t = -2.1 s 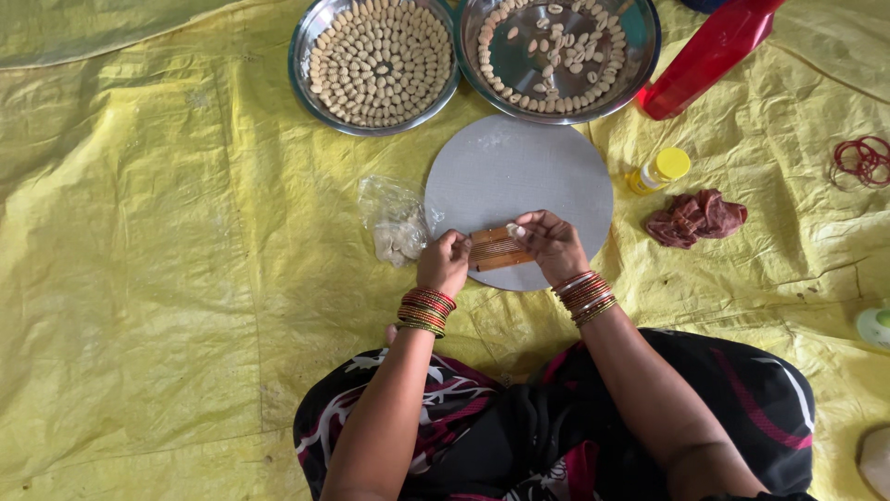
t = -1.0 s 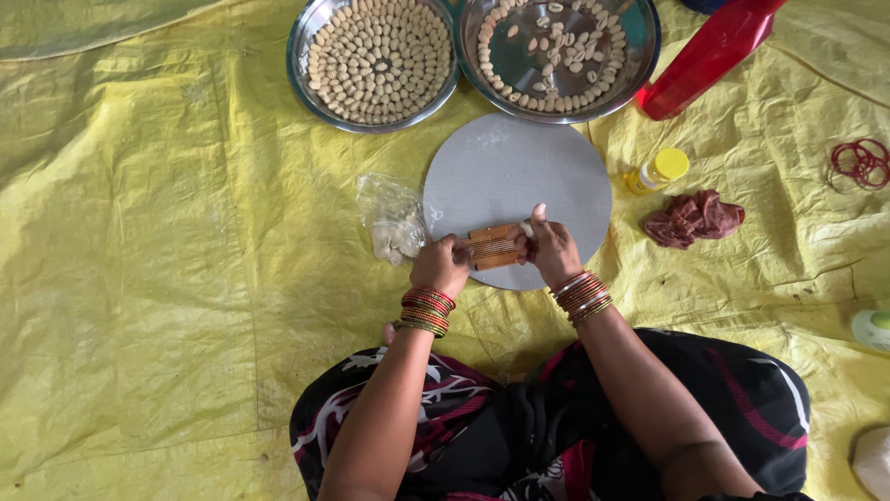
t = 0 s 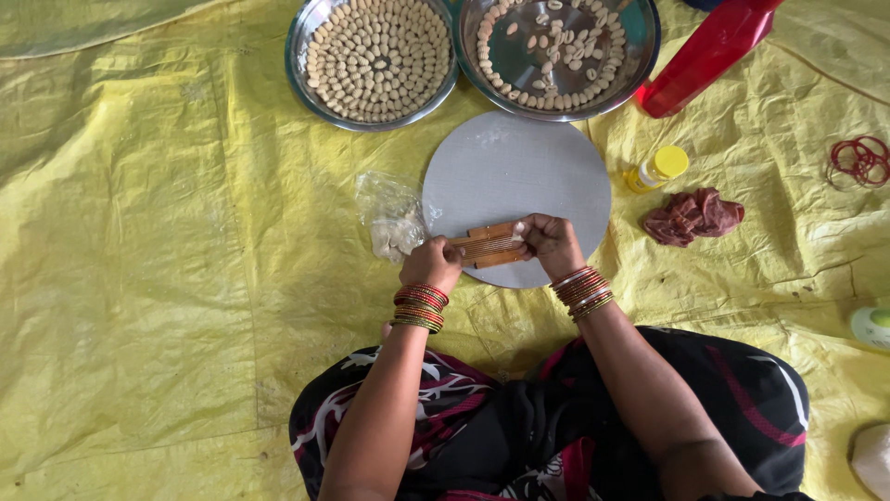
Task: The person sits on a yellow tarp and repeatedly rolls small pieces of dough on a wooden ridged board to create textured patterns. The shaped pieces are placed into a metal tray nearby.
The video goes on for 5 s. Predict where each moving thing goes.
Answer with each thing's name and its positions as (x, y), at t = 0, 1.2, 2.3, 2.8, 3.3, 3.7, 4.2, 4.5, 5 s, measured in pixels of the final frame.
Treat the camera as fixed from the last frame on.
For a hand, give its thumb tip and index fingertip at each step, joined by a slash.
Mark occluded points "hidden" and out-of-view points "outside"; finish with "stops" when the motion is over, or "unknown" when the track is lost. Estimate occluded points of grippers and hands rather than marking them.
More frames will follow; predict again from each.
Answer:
left hand: (463, 249)/(452, 259) (461, 249)/(450, 262) (453, 249)/(425, 259) (467, 250)/(449, 265) (481, 245)/(471, 251) (478, 244)/(466, 252) stops
right hand: (517, 225)/(514, 234) (518, 219)/(518, 239) (524, 225)/(517, 220) (525, 221)/(517, 219) (512, 239)/(510, 234) (512, 240)/(513, 233) (521, 240)/(518, 233) (524, 239)/(523, 234) (534, 235)/(533, 235)

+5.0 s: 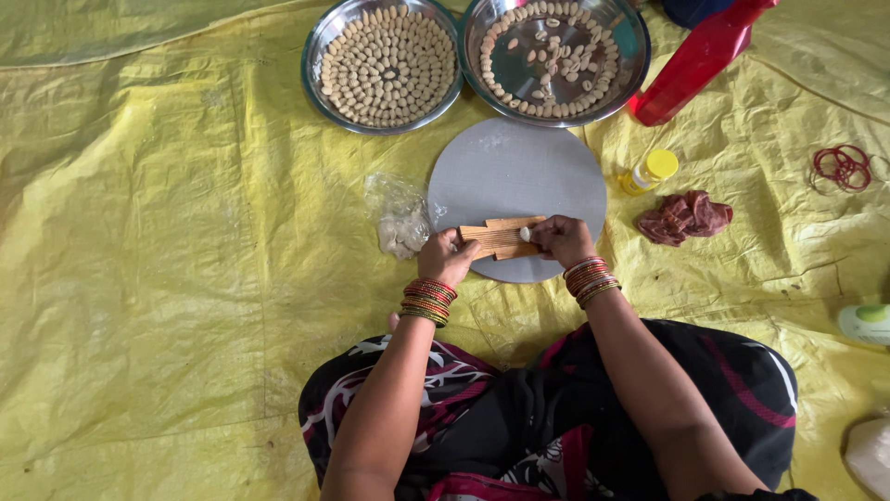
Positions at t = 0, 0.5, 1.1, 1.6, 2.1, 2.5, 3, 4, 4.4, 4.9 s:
ridged wooden board: (496, 239) (497, 238) (494, 238) (492, 241) (508, 244) (513, 234) (503, 230) (510, 227) (514, 226) (514, 237)
small dough piece: (524, 234) (530, 232) (531, 234) (535, 231) (556, 148) hidden hidden hidden hidden hidden
small dough piece: hidden hidden hidden hidden hidden hidden hidden (504, 236) (506, 236) (533, 214)
lump of dough: hidden hidden hidden hidden hidden (488, 271) (493, 271) (498, 260) (498, 256) (485, 263)
left hand: (479, 243)/(467, 252) (478, 240)/(469, 248) (474, 239)/(464, 250) (468, 247)/(452, 261) (484, 234)/(469, 242) (487, 219)/(494, 225) (492, 225)/(507, 226) (504, 229)/(500, 221) (502, 231)/(491, 212) (484, 227)/(499, 233)
right hand: (536, 234)/(535, 234) (543, 233)/(540, 234) (531, 236)/(529, 225) (546, 227)/(540, 226) (578, 152)/(570, 147) (503, 262)/(494, 254) (508, 261)/(500, 251) (509, 245)/(502, 239) (511, 238)/(503, 231) (545, 213)/(533, 208)

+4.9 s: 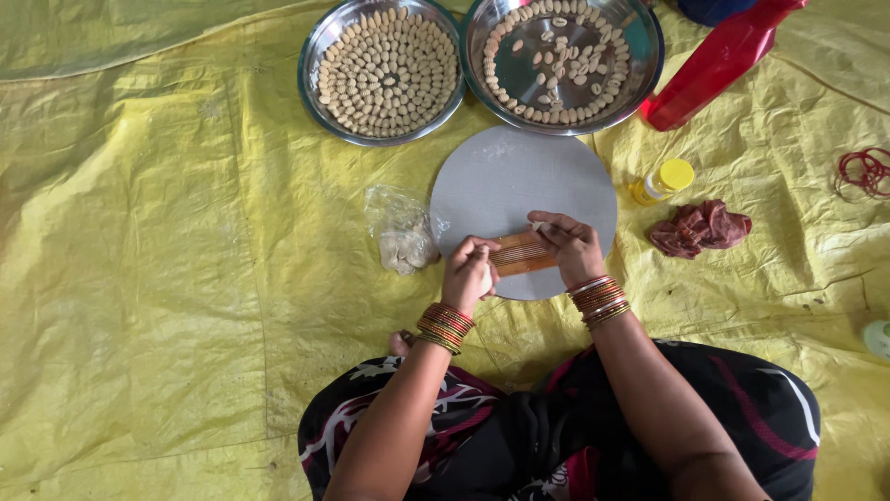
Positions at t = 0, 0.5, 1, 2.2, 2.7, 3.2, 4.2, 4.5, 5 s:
left hand: (485, 242)/(500, 248) (472, 243)/(481, 253) (475, 246)/(483, 254) (479, 249)/(477, 259) (479, 251)/(479, 257) (481, 254)/(477, 260) stops
right hand: (550, 226)/(537, 220) (539, 228)/(537, 219) (548, 214)/(536, 234) (541, 217)/(530, 222) (538, 220)/(534, 227) (568, 204)/(544, 227) (554, 208)/(545, 229) (534, 230)/(529, 218) (541, 222)/(531, 227)

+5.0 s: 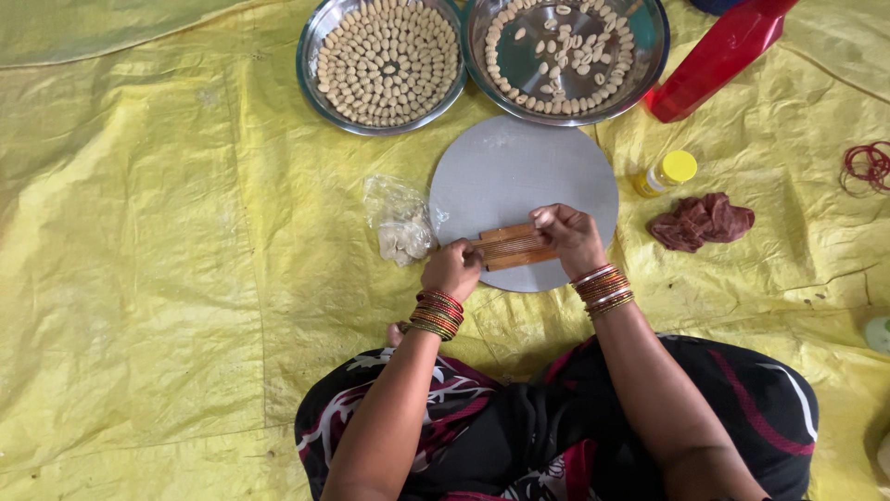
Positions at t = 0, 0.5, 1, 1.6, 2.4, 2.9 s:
small dough piece: (542, 220) (549, 220) (547, 223) (545, 226) (528, 233) (510, 241)
left hand: (481, 251)/(477, 259) (481, 253)/(476, 260) (483, 255)/(474, 264) (460, 255)/(444, 271) (487, 245)/(479, 259) (486, 246)/(474, 262)
right hand: (543, 214)/(534, 219) (550, 203)/(546, 232) (540, 216)/(524, 202) (552, 209)/(534, 213) (531, 232)/(528, 227) (511, 242)/(512, 235)

